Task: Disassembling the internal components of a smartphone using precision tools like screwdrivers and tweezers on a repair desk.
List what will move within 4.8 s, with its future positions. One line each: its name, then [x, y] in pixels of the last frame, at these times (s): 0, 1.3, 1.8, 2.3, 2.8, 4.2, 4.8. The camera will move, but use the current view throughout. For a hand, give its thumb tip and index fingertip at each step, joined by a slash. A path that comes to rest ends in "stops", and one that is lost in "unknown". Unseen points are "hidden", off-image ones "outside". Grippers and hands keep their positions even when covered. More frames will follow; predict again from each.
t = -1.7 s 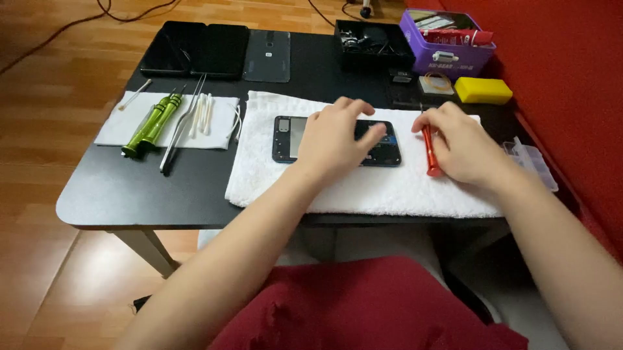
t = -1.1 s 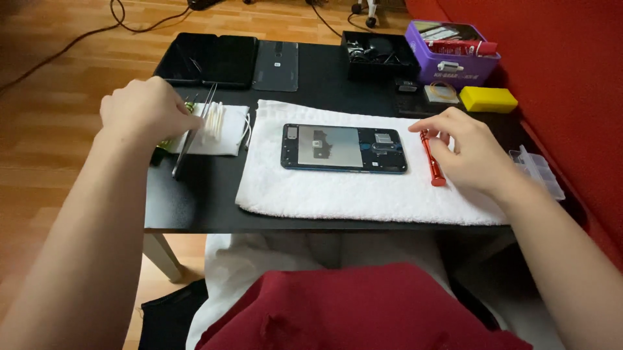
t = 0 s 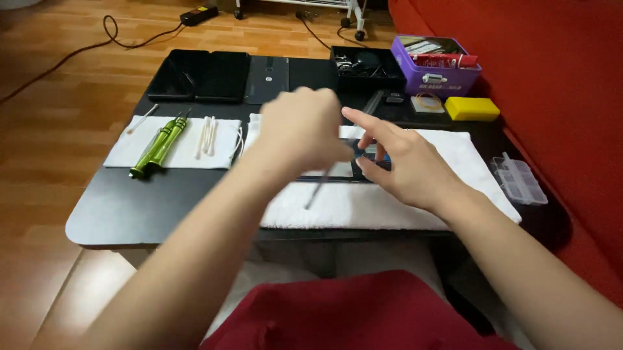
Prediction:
long metal tweezers: [341, 154] [488, 207] [488, 208] [551, 195] [574, 193] [506, 190] [501, 193]
left hand: [345, 150]/[328, 137] [353, 146]/[349, 137] [354, 146]/[349, 138] [352, 147]/[347, 138] [351, 146]/[346, 139] [408, 118]/[414, 110] [403, 118]/[410, 119]
right hand: [361, 164]/[348, 116] [427, 198]/[437, 198] [426, 194]/[437, 198] [493, 167]/[507, 174] [522, 183]/[522, 182] [453, 155]/[469, 142] [446, 156]/[459, 144]

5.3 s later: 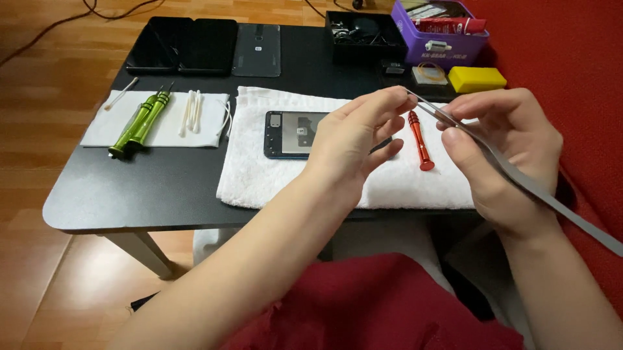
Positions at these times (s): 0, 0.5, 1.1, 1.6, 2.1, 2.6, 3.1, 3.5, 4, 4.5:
long metal tweezers: [514, 174] [508, 178] [497, 183] [495, 185] [490, 186] [481, 189] [479, 190] [509, 163] [486, 148] [482, 149]
left hand: [406, 94]/[406, 95] [405, 97]/[409, 103] [397, 102]/[405, 108] [398, 107]/[404, 111] [395, 106]/[401, 112] [395, 111]/[404, 113] [399, 106]/[398, 109] [400, 102]/[402, 97] [410, 96]/[422, 91] [402, 101]/[402, 100]
right hand: [450, 130]/[463, 112] [447, 131]/[459, 113] [438, 136]/[445, 118] [435, 138]/[440, 119] [431, 140]/[438, 122] [428, 142]/[428, 128] [427, 144]/[427, 130] [448, 134]/[479, 96] [450, 131]/[460, 102] [446, 134]/[456, 103]

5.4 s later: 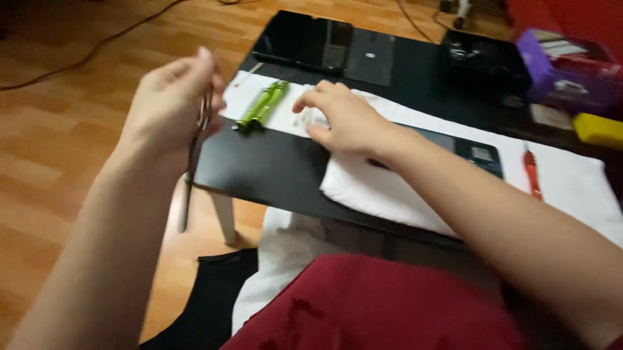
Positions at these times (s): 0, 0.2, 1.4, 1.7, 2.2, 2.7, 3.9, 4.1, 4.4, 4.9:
long metal tweezers: [197, 144] [163, 172] [165, 154] [184, 150] [187, 153] [189, 151] [187, 153] [188, 155] [188, 158] [188, 160]
green precision screwdriver: [269, 105] [269, 105] [301, 91] [296, 100] [300, 101] [307, 101] [293, 107] [295, 106] [297, 104] [288, 102]
left hand: [213, 53]/[218, 85] [236, 132]/[234, 151] [231, 131]/[235, 144] [247, 137]/[242, 141] [259, 148]/[250, 155] [257, 145]/[255, 143] [259, 143]/[256, 143] [258, 143]/[257, 142] [261, 145]/[260, 142] [266, 146]/[262, 141]
right hand: [307, 122]/[294, 109] [283, 75]/[302, 89] [292, 101]/[293, 90] [286, 113]/[283, 97] [289, 112]/[289, 99] [298, 108]/[295, 95] [283, 118]/[294, 117] [286, 117]/[296, 114] [285, 113]/[296, 111] [278, 117]/[289, 114]

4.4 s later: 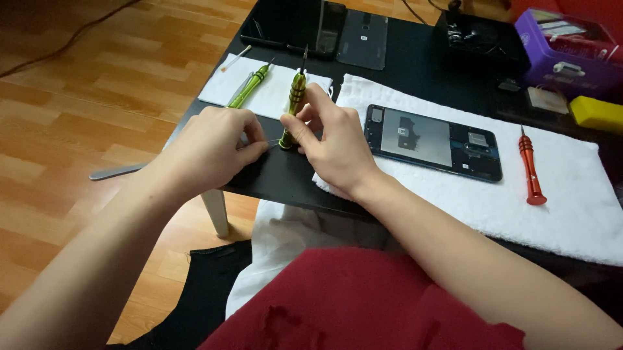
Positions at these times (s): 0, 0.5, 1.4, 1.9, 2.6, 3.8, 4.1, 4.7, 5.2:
green precision screwdriver: [295, 103] [286, 101] [295, 100] [289, 102] [290, 101] [279, 105] [290, 102] [285, 103] [283, 104]
right hand: [283, 112]/[295, 110] [276, 116]/[288, 113] [283, 114]/[293, 109] [276, 114]/[287, 110] [275, 113]/[289, 110] [273, 121]/[284, 120] [277, 112]/[289, 115] [273, 117]/[285, 116] [275, 124]/[285, 121]

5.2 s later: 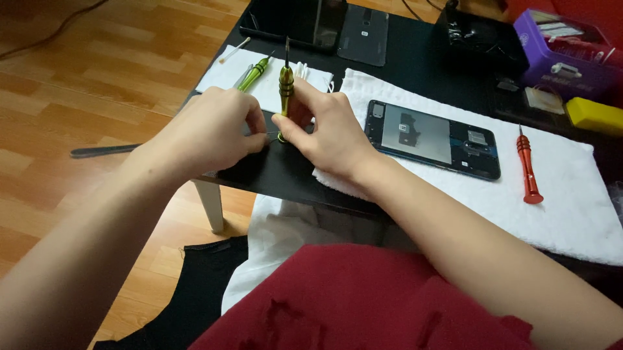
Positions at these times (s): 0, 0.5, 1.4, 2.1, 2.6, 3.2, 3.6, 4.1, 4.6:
long metal tweezers: [173, 145] [170, 134] [176, 150] [172, 142] [189, 154] [198, 135] [189, 140] [181, 140] [184, 151]
green precision screwdriver: [285, 96] [286, 96] [291, 94] [294, 93] [303, 90] [304, 87] [309, 85] [310, 84] [313, 80]
left hand: [265, 140]/[257, 134] [269, 139]/[256, 136] [267, 142]/[260, 135] [263, 141]/[255, 136] [251, 103]/[246, 119] [255, 100]/[250, 110] [251, 105]/[242, 111] [241, 113]/[242, 111] [256, 128]/[254, 138]
right hand: [278, 117]/[287, 114] [279, 117]/[286, 116] [277, 109]/[287, 110] [278, 106]/[289, 111] [286, 106]/[294, 106] [287, 105]/[295, 107] [289, 101]/[295, 97] [290, 101]/[297, 103] [295, 97]/[298, 91]

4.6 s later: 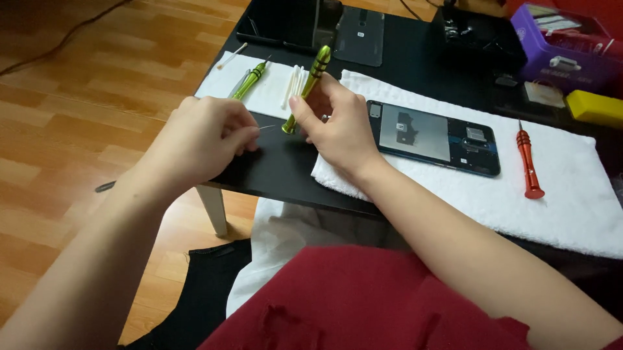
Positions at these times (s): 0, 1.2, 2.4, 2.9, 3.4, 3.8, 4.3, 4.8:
long metal tweezers: [185, 157] [182, 170] [185, 170] [184, 169] [184, 168] [183, 167] [180, 159] [181, 165]
green precision screwdriver: [310, 84] [288, 99] [290, 97] [289, 97] [289, 97] [289, 97] [289, 101] [298, 97]
right hand: [291, 101]/[295, 95] [278, 119]/[290, 121] [278, 115]/[290, 121] [276, 118]/[291, 124] [277, 118]/[292, 123] [279, 119]/[292, 123] [279, 123]/[293, 128] [280, 112]/[295, 123]

